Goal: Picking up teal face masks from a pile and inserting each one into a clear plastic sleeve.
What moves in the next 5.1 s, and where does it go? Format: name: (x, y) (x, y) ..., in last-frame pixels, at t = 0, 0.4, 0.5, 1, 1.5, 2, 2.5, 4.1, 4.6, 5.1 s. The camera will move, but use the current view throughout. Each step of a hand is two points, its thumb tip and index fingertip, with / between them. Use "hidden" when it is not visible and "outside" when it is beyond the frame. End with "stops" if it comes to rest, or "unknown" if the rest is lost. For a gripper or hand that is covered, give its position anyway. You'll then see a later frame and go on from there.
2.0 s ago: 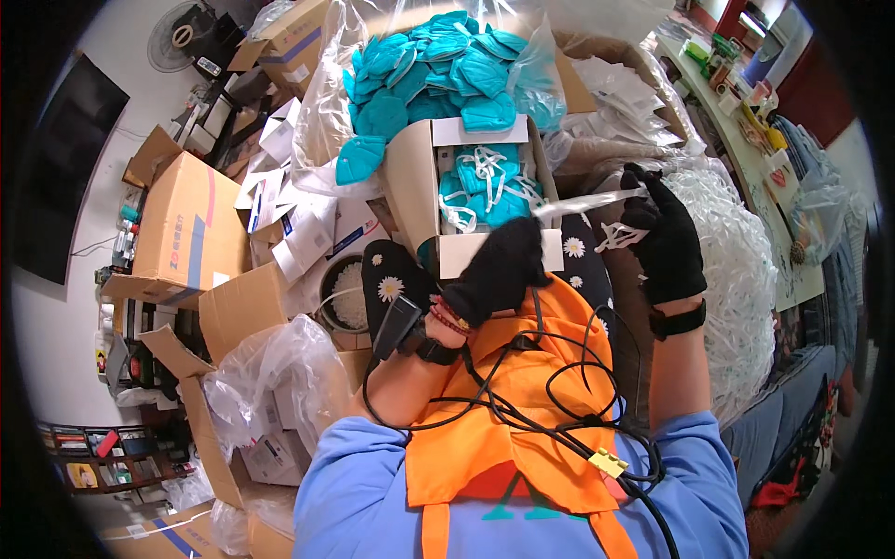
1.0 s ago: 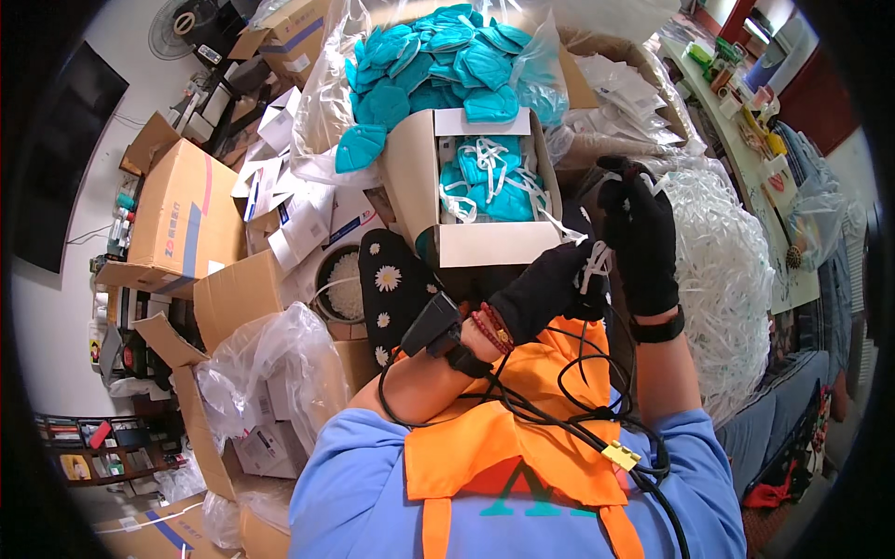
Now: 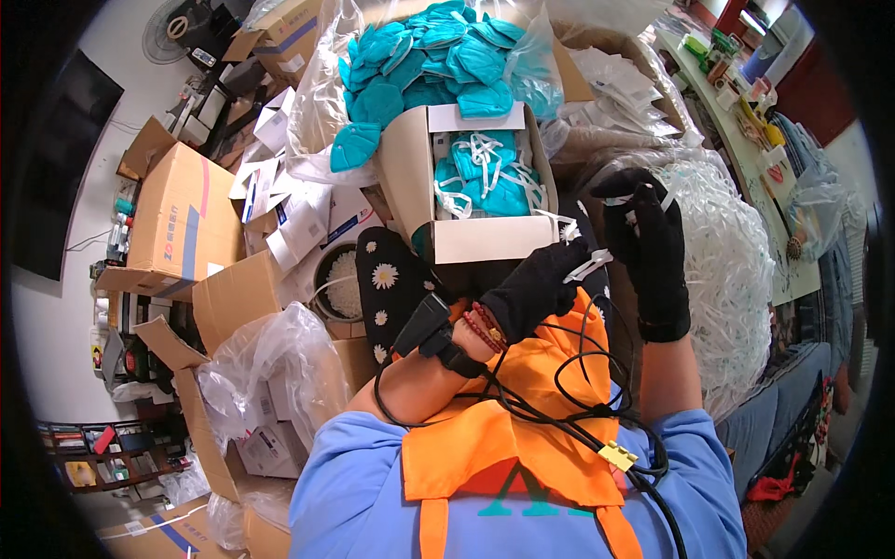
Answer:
bundle of white elastic straps: (590, 261) (587, 273) (591, 274) (595, 267) (587, 272) (605, 273) (579, 303) (617, 364) (774, 259) hidden
left hand: (574, 282)/(590, 252) (593, 306)/(600, 288) (596, 310)/(603, 293) (598, 292)/(599, 284) (580, 296)/(598, 275) (571, 292)/(579, 272) (568, 322)/(576, 313) (546, 394)/(544, 383) (334, 326)/(345, 318) (350, 281)/(346, 253)
right hand: (633, 185)/(604, 188) (628, 199)/(592, 209) (634, 199)/(597, 207) (626, 207)/(625, 193) (646, 201)/(620, 206) (655, 222)/(652, 212) (554, 321)/(546, 272) (616, 350)/(601, 354) (765, 279)/(766, 253) (768, 256)/(776, 239)

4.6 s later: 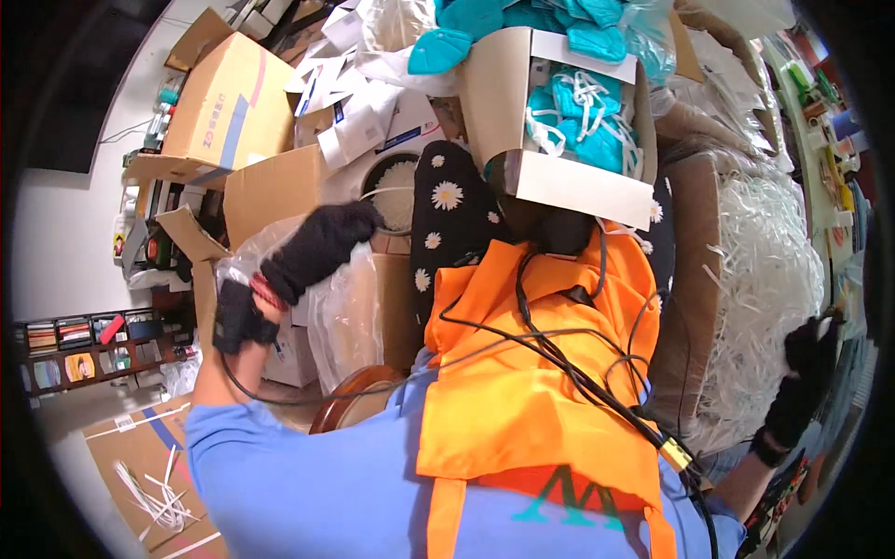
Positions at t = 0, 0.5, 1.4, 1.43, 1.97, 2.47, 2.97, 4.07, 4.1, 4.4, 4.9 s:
white elastic strap: hidden hidden (649, 251) (652, 252) (674, 263) (603, 302) hidden hidden hidden hidden hidden
left hand: (382, 240)/(395, 233) (405, 193)/(407, 163) (591, 264)/(597, 217) (601, 267)/(612, 208) (626, 279)/(623, 283) (584, 293)/(584, 286) (407, 160)/(399, 155) (620, 134)/(607, 103) (622, 134)/(609, 103) (589, 103)/(586, 92) (579, 63)/(577, 59)
right hand: (813, 340)/(820, 316) (815, 317)/(828, 304) (649, 262)/(647, 249) (652, 266)/(650, 254) (689, 259)/(670, 250) (605, 322)/(609, 313) (846, 330)/(856, 319) (726, 244)/(729, 235) (705, 242)/(706, 236) (642, 236)/(645, 230) (672, 191)/(680, 176)

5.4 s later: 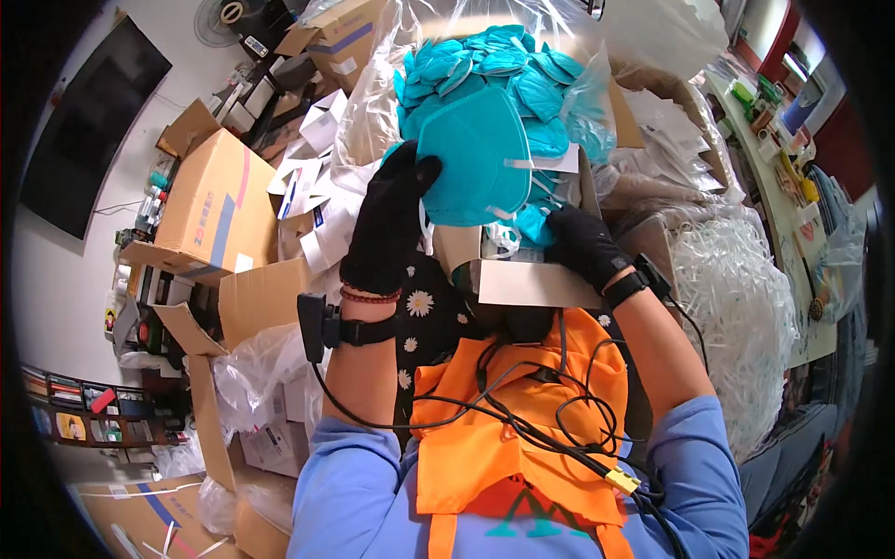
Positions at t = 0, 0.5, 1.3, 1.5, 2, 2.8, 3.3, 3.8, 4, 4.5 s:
stack of teal face masks: (475, 157) (539, 240) (590, 210) (619, 188) (579, 207) (661, 220) (593, 207) (564, 191) (573, 216) (652, 388)
left hand: (434, 172)/(432, 145) (507, 251)/(504, 225) (542, 245)/(539, 233) (522, 268)/(524, 250) (557, 232)/(544, 171) (512, 181)/(512, 159) (552, 198)/(587, 181) (559, 210)/(561, 205) (565, 245)/(564, 234) (607, 330)/(603, 323)
right hand: (550, 251)/(555, 231) (587, 219)/(581, 209) (613, 217)/(599, 202) (647, 200)/(634, 186) (615, 216)/(600, 203) (698, 224)/(676, 204) (638, 219)/(624, 202) (570, 291)/(568, 271) (613, 267)/(603, 256) (734, 211)/(737, 192)

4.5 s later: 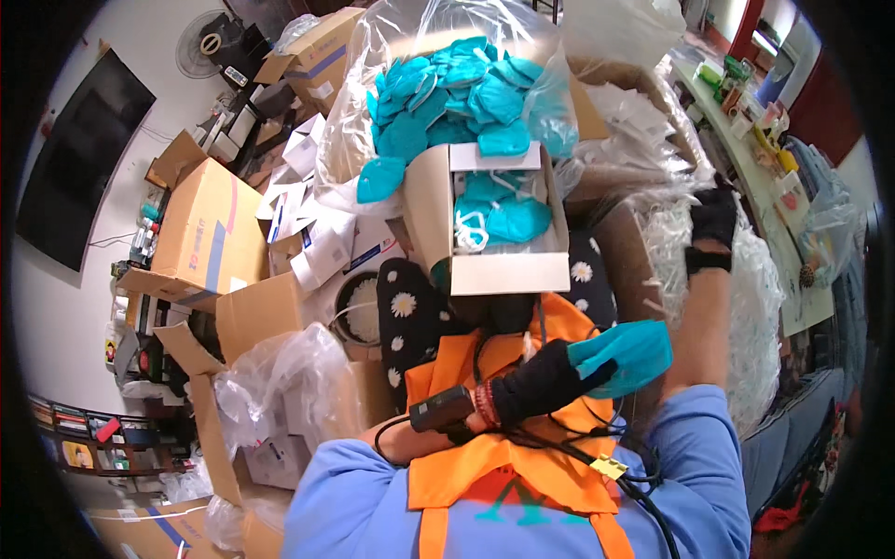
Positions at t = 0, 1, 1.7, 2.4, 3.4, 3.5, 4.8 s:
stack of teal face masks: (625, 356) (530, 217) (526, 214) (531, 221) (520, 236) (514, 240) hidden
bundle of white elastic straps: hidden (557, 293) (580, 252) (579, 257) (574, 267) (566, 273) (580, 254)
left hand: (569, 308)/(566, 304) (526, 286)/(538, 236) (498, 240)/(516, 227) (524, 249)/(518, 222) (532, 299)/(537, 281) (526, 276)/(526, 255) (518, 130)/(549, 148)
right hand: (683, 177)/(684, 159) (563, 244)/(561, 240) (555, 262)/(548, 256) (558, 251)/(550, 274) (562, 256)/(556, 261) (553, 266)/(550, 267) (613, 217)/(595, 219)

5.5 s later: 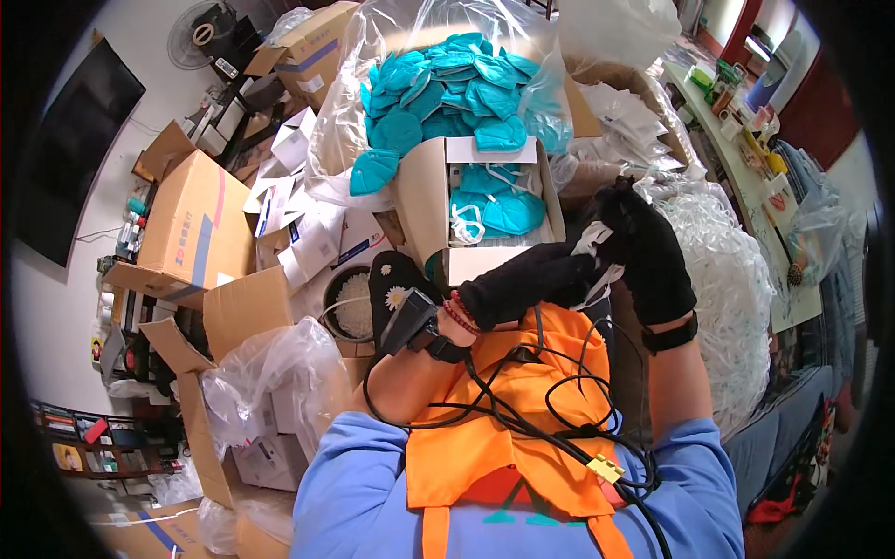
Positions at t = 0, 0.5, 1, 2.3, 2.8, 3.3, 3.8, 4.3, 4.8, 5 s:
bundle of white elastic straps: (597, 256) (596, 252) (591, 255) (595, 266) (592, 274) (587, 305) (580, 342) (606, 466) hidden hidden
left hand: (593, 281)/(595, 276) (564, 281)/(584, 259) (599, 261)/(602, 255) (608, 291)/(617, 276) (600, 295)/(600, 314) (578, 335)/(588, 316) (554, 354)/(559, 361) (538, 460)/(532, 450) (357, 280)/(354, 279) (348, 268)/(345, 268)
right hand: (616, 210)/(600, 198) (628, 210)/(618, 190) (633, 197)/(604, 202) (635, 198)/(615, 190) (645, 202)/(630, 196) (558, 320)/(554, 246) (569, 352)/(564, 349) (613, 444)/(594, 420) (734, 241)/(736, 221) (773, 234)/(773, 212)

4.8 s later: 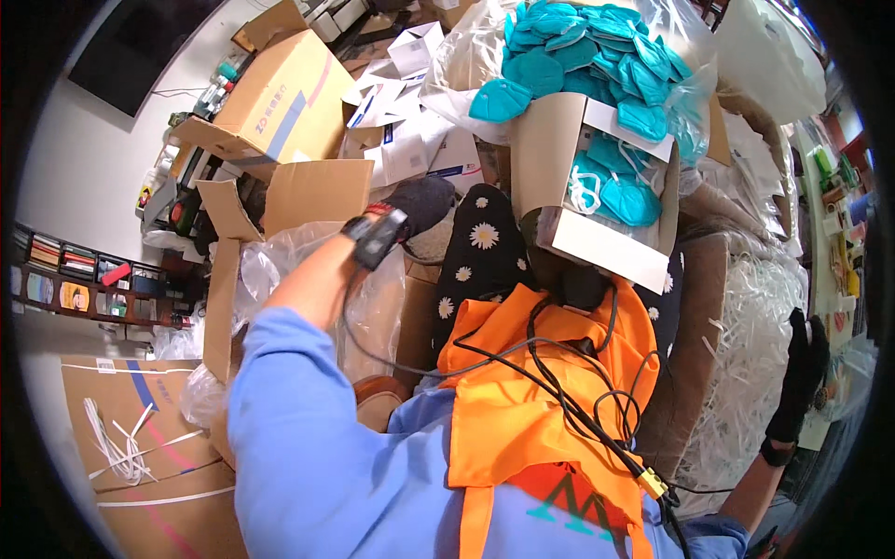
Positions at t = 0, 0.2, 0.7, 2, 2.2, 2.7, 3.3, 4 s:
stack of teal face masks: (621, 191) (621, 191) (621, 191) (630, 161) (629, 167) (667, 190) (657, 155) (647, 190)
left hand: (446, 202)/(442, 200) (438, 186)/(434, 185) (510, 156)/(501, 146) (617, 168)/(620, 160) (606, 154)/(605, 149) (635, 164)/(649, 164) (649, 169)/(647, 183) (635, 268)/(662, 219)
right hand: (802, 335)/(811, 318) (830, 350)/(839, 330) (828, 364)/(838, 362) (652, 228)/(665, 221) (674, 237)/(681, 232) (709, 198)/(707, 195) (670, 221)/(660, 205) (677, 242)/(664, 242)

